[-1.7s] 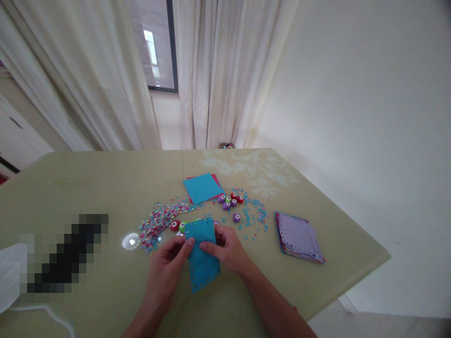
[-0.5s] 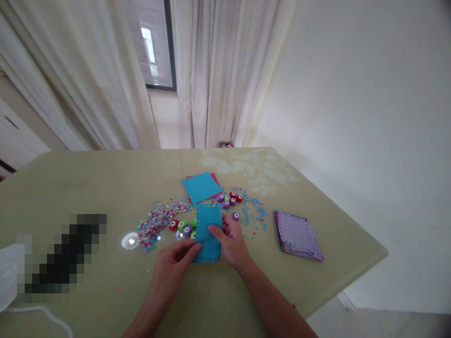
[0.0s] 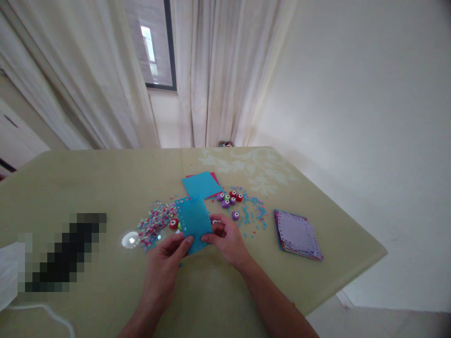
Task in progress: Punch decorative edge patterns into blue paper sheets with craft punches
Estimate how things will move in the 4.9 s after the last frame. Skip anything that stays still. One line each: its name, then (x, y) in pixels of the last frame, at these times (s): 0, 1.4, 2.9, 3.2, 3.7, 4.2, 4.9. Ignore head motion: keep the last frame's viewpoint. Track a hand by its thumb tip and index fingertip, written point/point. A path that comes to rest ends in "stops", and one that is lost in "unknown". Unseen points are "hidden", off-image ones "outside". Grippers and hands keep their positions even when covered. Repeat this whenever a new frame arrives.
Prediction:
folded blue paper sheet with punched edges: (194, 223) (192, 225) (197, 248) (198, 248) (207, 264) (230, 319) (236, 317)
left hand: (193, 237)/(190, 236) (194, 237)/(193, 240) (192, 237)/(193, 235) (191, 237)/(193, 238) (202, 244)/(183, 215) (215, 304)/(227, 311) (209, 287)/(214, 298)
right hand: (199, 239)/(206, 220) (202, 235)/(206, 236) (204, 231)/(209, 242) (205, 229)/(204, 239) (213, 251)/(214, 262) (228, 303)/(234, 310) (256, 309)/(253, 315)

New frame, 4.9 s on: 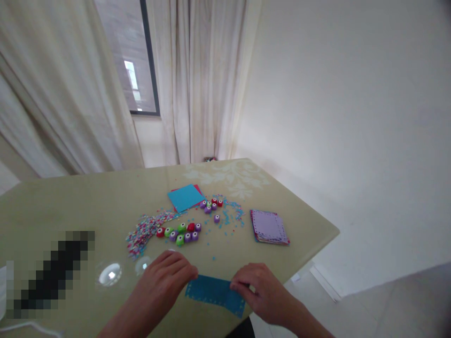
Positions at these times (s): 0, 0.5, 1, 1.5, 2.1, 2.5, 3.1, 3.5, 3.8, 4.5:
folded blue paper sheet with punched edges: (215, 293) (223, 241) (210, 230) (180, 216) (178, 218) (178, 218) (183, 220) (186, 220) (187, 219) (183, 218)
purple craft punch: (216, 219) hidden hidden hidden (214, 217) (199, 224) (198, 230) (197, 231) stops
bunch of red, green and purple craft punches: (180, 233) (175, 231) (163, 230) (160, 223) stops
left hand: (192, 271)/(196, 279) (202, 235)/(203, 222) (187, 224)/(190, 219) (186, 223)/(183, 220) (188, 226)/(179, 224) (188, 226)/(180, 223) (192, 229)/(187, 230) (192, 230)/(188, 232) (191, 230)/(188, 232) (188, 227)/(185, 229)
right hand: (232, 284)/(231, 294) (237, 245)/(237, 260) (217, 240)/(220, 241) (195, 217)/(197, 220) (208, 220)/(208, 215) (198, 227)/(197, 220) (194, 238)/(196, 228) (192, 239)/(197, 231) (191, 238)/(197, 231) (191, 235)/(193, 229)

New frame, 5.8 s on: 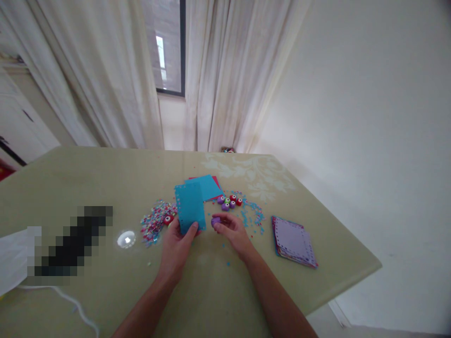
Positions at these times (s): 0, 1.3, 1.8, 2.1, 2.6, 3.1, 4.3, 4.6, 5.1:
folded blue paper sheet with punched edges: (190, 207) (199, 211) (202, 215) (204, 217) (198, 212) (190, 209) (195, 215) (195, 216) (203, 216)
purple craft punch: (216, 223) (214, 227) (215, 228) (215, 229) (214, 227) (222, 238) stops
purple craft punch: (225, 207) (225, 207) (225, 207) (225, 207) (225, 207) (225, 207) (215, 222) (216, 222) (215, 226)
left hand: (199, 221)/(193, 216) (206, 226)/(201, 222) (208, 227)/(205, 225) (208, 229)/(206, 227) (206, 226)/(202, 224) (197, 222)/(195, 219) (204, 225)/(197, 221) (204, 226)/(196, 222) (210, 230)/(204, 228)
right hand: (213, 225)/(213, 217) (208, 233)/(209, 226) (206, 236)/(210, 233) (207, 235)/(213, 235) (208, 232)/(210, 224) (220, 235)/(220, 229) (212, 224)/(213, 223) (210, 225)/(216, 223) (209, 230)/(214, 228)

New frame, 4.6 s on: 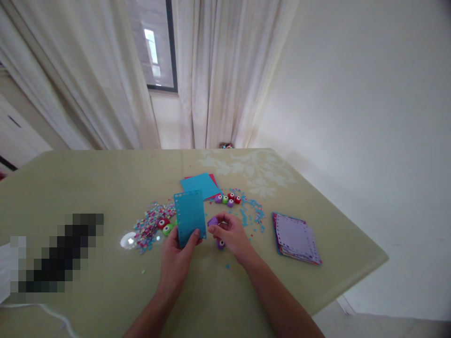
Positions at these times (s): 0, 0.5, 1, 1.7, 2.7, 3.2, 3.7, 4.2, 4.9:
folded blue paper sheet with punched edges: (190, 218) (199, 218) (196, 216) (195, 217) (185, 217) (191, 217) (196, 221) (197, 219) (199, 222)
purple craft punch: (230, 203) (230, 203) (230, 203) (230, 203) (230, 210) (216, 220) (213, 227) stops
left hand: (199, 228)/(192, 224) (206, 232)/(201, 230) (203, 230)/(201, 227) (204, 230)/(201, 229) (198, 227)/(193, 224) (200, 229)/(198, 234) (202, 231)/(200, 237) (205, 233)/(204, 235) (207, 231)/(203, 233)
right hand: (206, 227)/(213, 224) (205, 233)/(210, 230) (201, 236)/(207, 232) (199, 234)/(207, 233) (231, 214)/(229, 207) (217, 220)/(213, 214) (209, 228)/(209, 225) (205, 232)/(206, 229) (203, 232)/(206, 229)

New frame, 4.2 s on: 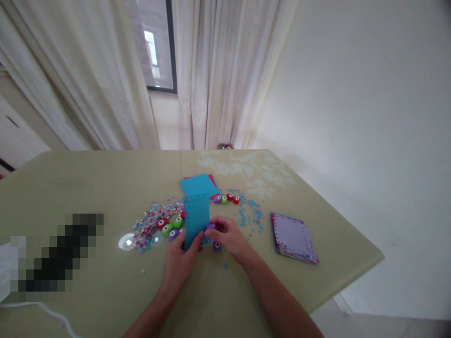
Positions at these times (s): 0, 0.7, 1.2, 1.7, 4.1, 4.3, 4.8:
folded blue paper sheet with punched edges: (197, 219) (199, 222) (191, 217) (193, 217) (191, 225) (190, 224) (186, 227)
purple craft punch: (210, 229) (210, 229) (227, 219) (225, 230) stops
green craft punch: (223, 199) (223, 199) (223, 199) (226, 209) (205, 228) (206, 225) (227, 216)
left hand: (204, 232)/(203, 235) (206, 231)/(203, 233) (199, 227)/(197, 225) (202, 228)/(197, 224) (205, 235)/(202, 235) (195, 227)/(196, 232) (189, 223)/(194, 225)
right hand: (205, 232)/(206, 228) (203, 231)/(205, 229) (225, 220)/(222, 213) (227, 210)/(224, 205) (193, 237)/(201, 229) (198, 233)/(203, 220) (224, 217)/(220, 213)

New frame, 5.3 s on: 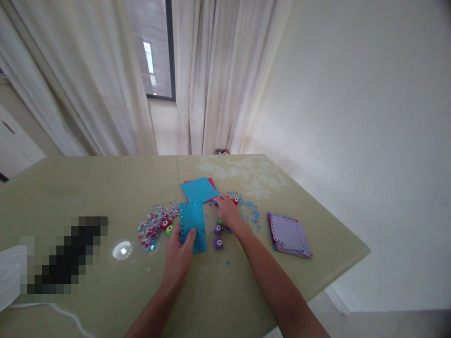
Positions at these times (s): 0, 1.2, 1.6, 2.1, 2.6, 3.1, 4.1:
left hand: (195, 225)/(193, 221) (198, 227)/(196, 230) (197, 227)/(196, 227) (201, 228)/(199, 226) (203, 229)/(199, 227) (204, 227)/(199, 220) (189, 221)/(190, 224)

